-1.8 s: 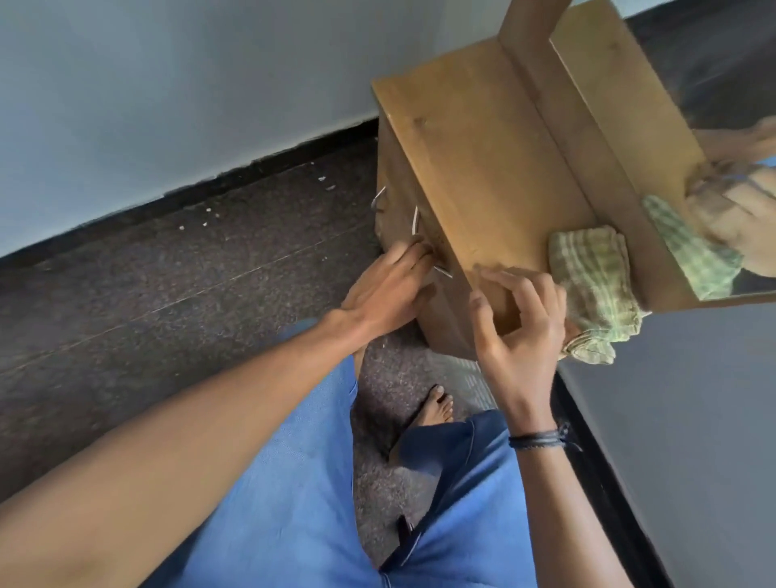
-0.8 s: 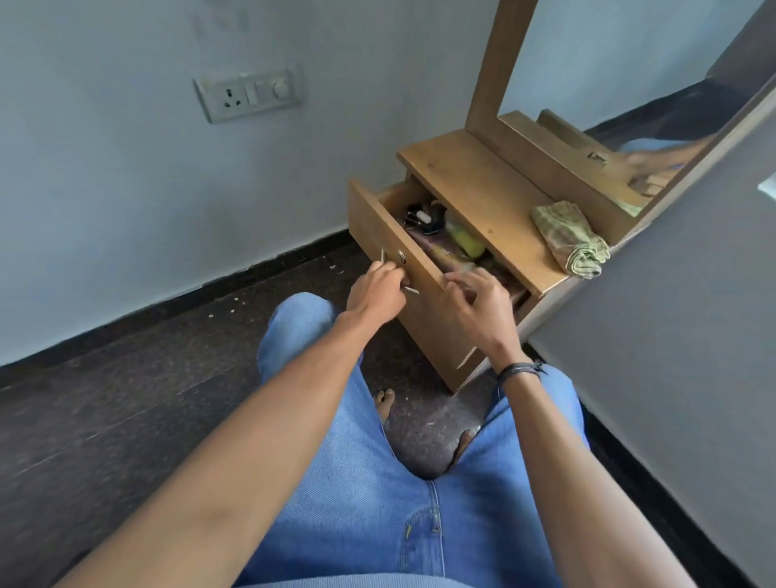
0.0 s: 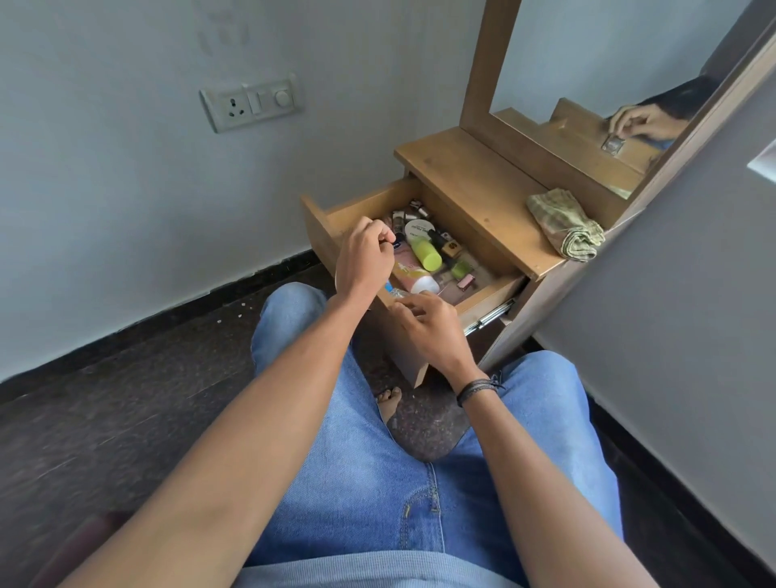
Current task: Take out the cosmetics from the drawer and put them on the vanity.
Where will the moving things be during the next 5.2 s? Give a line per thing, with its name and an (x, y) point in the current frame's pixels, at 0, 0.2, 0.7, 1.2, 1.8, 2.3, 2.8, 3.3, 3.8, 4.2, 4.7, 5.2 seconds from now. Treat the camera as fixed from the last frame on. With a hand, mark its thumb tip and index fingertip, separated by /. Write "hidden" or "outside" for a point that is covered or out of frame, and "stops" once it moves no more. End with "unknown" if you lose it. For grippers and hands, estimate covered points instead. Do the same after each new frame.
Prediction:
clear plastic cosmetics case: (463, 279) (463, 279) (463, 279) (463, 279) (463, 279) (463, 279) (430, 255) (428, 256) (427, 257) (426, 258) (439, 246) (443, 246)
lime green bottle: (426, 252) (426, 252) (426, 252) (426, 252) (426, 252) (406, 239) stops
green nail polish with black cap: (458, 269) (458, 269) (458, 269) (458, 269) (450, 270) (419, 260) (416, 254) stops
left hand: (379, 243)/(390, 242) (378, 243)/(385, 246) (378, 248)/(385, 250) (399, 251)/(407, 248) (418, 272)/(421, 261) (401, 254)/(402, 247) (402, 262)/(406, 248) (400, 256)/(392, 242) (402, 260)/(397, 242) (402, 260)/(400, 242) (406, 276)/(425, 250) (407, 267)/(425, 245)
right hand: (395, 301)/(393, 305) (381, 311)/(378, 312) (381, 312)/(379, 312) (413, 294)/(404, 302) (455, 277)/(451, 264) (426, 279)/(414, 260) (433, 274)/(424, 260) (423, 278)/(415, 262) (424, 287)/(416, 266) (421, 270)/(426, 263) (439, 259)/(445, 251) (450, 272)/(452, 251)

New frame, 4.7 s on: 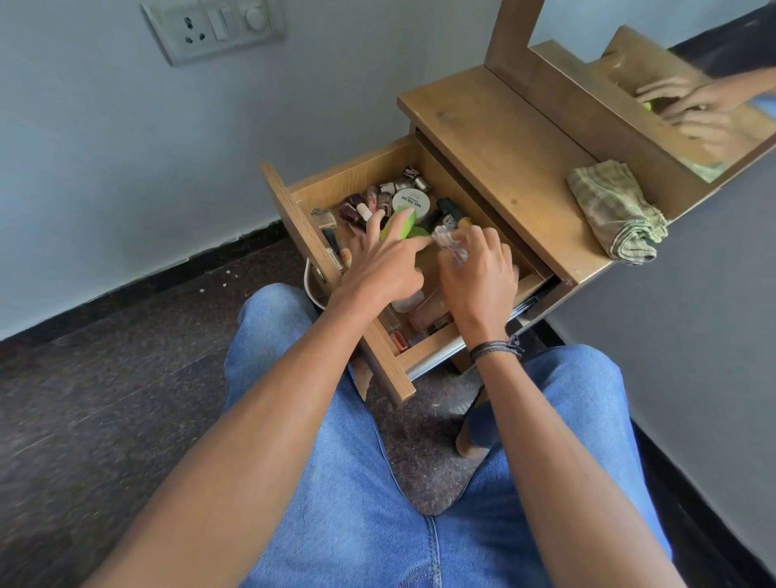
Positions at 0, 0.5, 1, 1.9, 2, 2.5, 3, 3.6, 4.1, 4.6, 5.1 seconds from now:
clear plastic cosmetics case: (452, 245) (458, 245) (439, 225) (442, 164) (454, 140) (477, 110) (495, 97) stops
lime green bottle: (404, 224) (403, 221) (403, 224) (401, 230) (401, 230) (401, 230) (401, 230) (401, 230) (404, 217) (406, 224) (419, 207)
left hand: (407, 269)/(432, 235) (409, 259)/(433, 229) (418, 176)/(429, 210) (399, 157)/(398, 145) (412, 145)/(409, 128) (443, 116)/(423, 90) (461, 106)/(444, 76) (401, 173)/(392, 144) (412, 231)/(397, 201) (411, 199)/(396, 181) (436, 176)/(417, 179)
right hand: (449, 251)/(458, 239) (463, 268)/(466, 240) (449, 250)/(452, 221) (435, 211)/(464, 156) (445, 185)/(474, 137) (468, 138)/(490, 112) (482, 114)/(510, 94) (496, 110)/(513, 95) (437, 212)/(433, 206) (411, 245)/(420, 210) (408, 227)/(427, 206)

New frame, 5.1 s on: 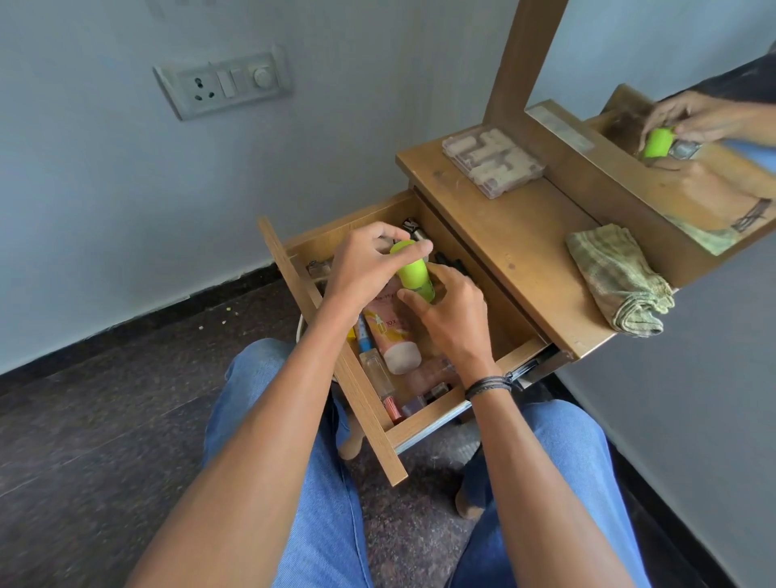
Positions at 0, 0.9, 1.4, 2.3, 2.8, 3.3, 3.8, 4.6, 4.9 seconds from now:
lime green bottle: (412, 270) (492, 195) (507, 186) stops
pink tube with white cap: (390, 333) (390, 333) (390, 333) (390, 333) (393, 324) (441, 284) (452, 244) (554, 126) (547, 142)
left hand: (429, 242)/(410, 242) (420, 313)/(405, 283) (424, 324)/(410, 288) (375, 289)/(382, 269) (371, 280)/(379, 270) (396, 293)/(426, 269) (462, 277)/(457, 243) (454, 227)/(453, 213) (455, 248)/(454, 229)
right hand: (401, 288)/(422, 266) (468, 214)/(491, 218) (485, 217)/(517, 189) (418, 306)/(415, 288) (374, 342)/(396, 294) (417, 282)/(455, 262) (475, 238)/(515, 198) (547, 189)/(590, 154) (544, 193)/(573, 167)

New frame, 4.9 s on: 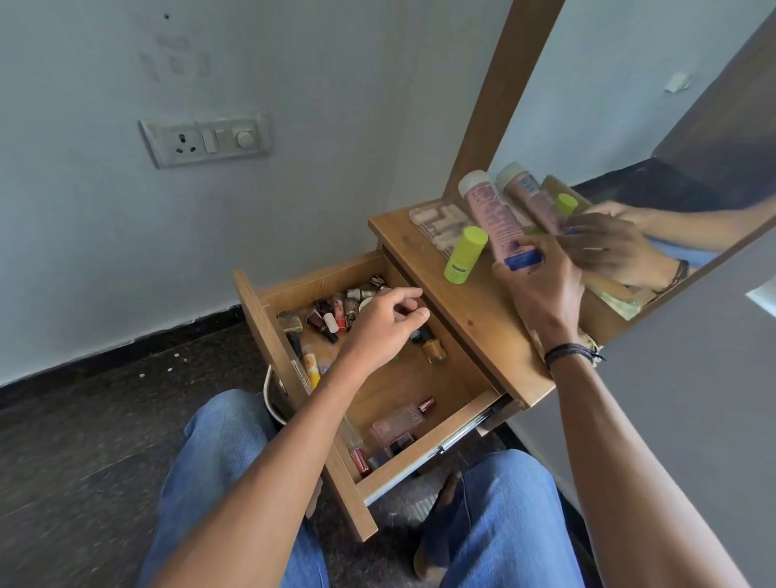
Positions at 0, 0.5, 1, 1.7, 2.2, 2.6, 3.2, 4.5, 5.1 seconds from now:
pink tube with white cap: (498, 222) (467, 216) stops
round white jar: (376, 312) (376, 312) (376, 312) (376, 312) (373, 312) (380, 316) (480, 303) (497, 264) (497, 264)
left hand: (424, 305)/(422, 288) (411, 306)/(411, 291) (407, 306)/(405, 292) (348, 329)/(359, 302) (343, 329)/(353, 312) (344, 326)/(354, 307) (376, 330)/(364, 315) (376, 336)/(361, 318) (354, 339)/(372, 313)
right hand: (497, 262)/(519, 243) (470, 251)/(484, 240) (493, 259)/(504, 246) (385, 354)/(384, 333) (371, 329)/(381, 314) (366, 326)/(389, 305) (467, 315)/(492, 303) (477, 298)/(489, 298) (389, 347)/(389, 344)

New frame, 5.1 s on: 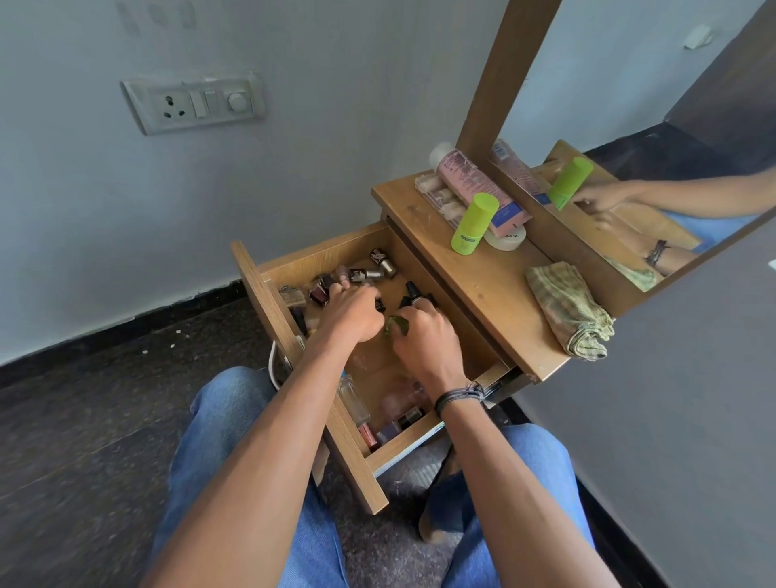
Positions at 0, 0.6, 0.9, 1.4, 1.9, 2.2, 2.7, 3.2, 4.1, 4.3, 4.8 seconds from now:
green nail polish with black cap: (396, 325) (402, 325) (422, 301) (487, 253) (492, 252) (491, 252) (491, 250) (489, 248) (482, 243) stops
clear nail polish with dark cap: (359, 275) (359, 275) (359, 275) (359, 275) (379, 292) (394, 268) (454, 227) (478, 231) (465, 235) stops
left hand: (359, 314)/(377, 288) (366, 320)/(381, 298) (364, 326)/(373, 320) (359, 329)/(368, 320) (388, 304)/(387, 292) (394, 270)/(391, 252) (441, 233)/(443, 209) (477, 237)/(478, 214) (371, 290)/(377, 271) (361, 319)/(374, 291) (352, 324)/(348, 294)
right hand: (396, 322)/(395, 319) (401, 337)/(406, 318) (406, 306)/(430, 284) (469, 257)/(504, 240) (466, 264)/(510, 244) (465, 265)/(507, 243) (471, 266)/(503, 244) (474, 265)/(502, 247) (466, 259)/(491, 254) (476, 259)/(494, 265) (422, 335)/(432, 303)

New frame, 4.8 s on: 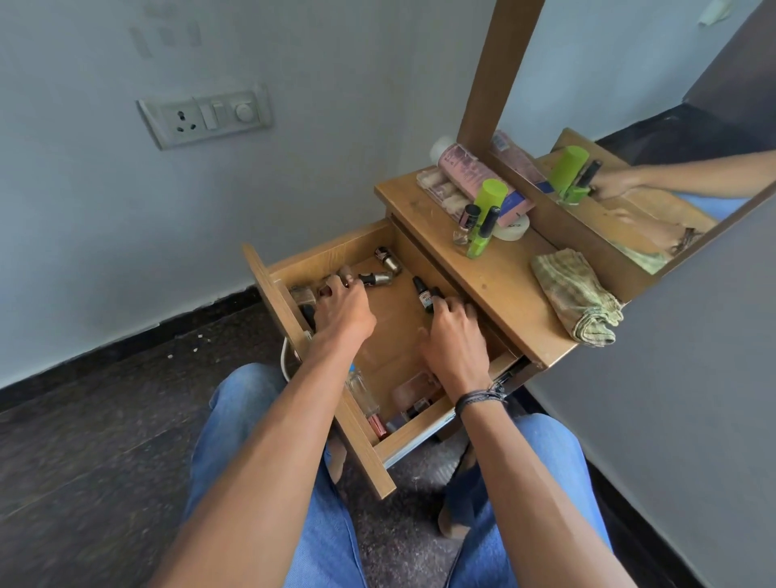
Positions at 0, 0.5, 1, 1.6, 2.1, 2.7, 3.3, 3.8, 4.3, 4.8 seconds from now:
orange nail polish with black cap: (439, 297) (432, 307) (425, 317) (507, 255) (496, 247) stops
dark nail polish with white cap: hidden (377, 308) (382, 334) (392, 258) (439, 212) (454, 213) stops
pink perfume bottle: (415, 389) (415, 389) (415, 389) (415, 389) (415, 389) (415, 389) (415, 389) (416, 379) (429, 352) (438, 329)
left hand: (360, 319)/(355, 290) (368, 319)/(367, 293) (362, 327)/(372, 312) (403, 267)/(395, 259) (445, 222)/(438, 212) (418, 242)/(424, 212) (392, 365)/(406, 364) (392, 380)/(402, 370) (433, 358)/(425, 341) (438, 339)/(433, 320)
right hand: (428, 327)/(438, 295) (443, 326)/(429, 286) (432, 336)/(430, 295) (493, 272)/(513, 248) (482, 265)/(515, 233) (488, 261)/(513, 236) (438, 371)/(424, 354) (440, 369)/(439, 363) (448, 345)/(452, 309) (427, 342)/(436, 322)

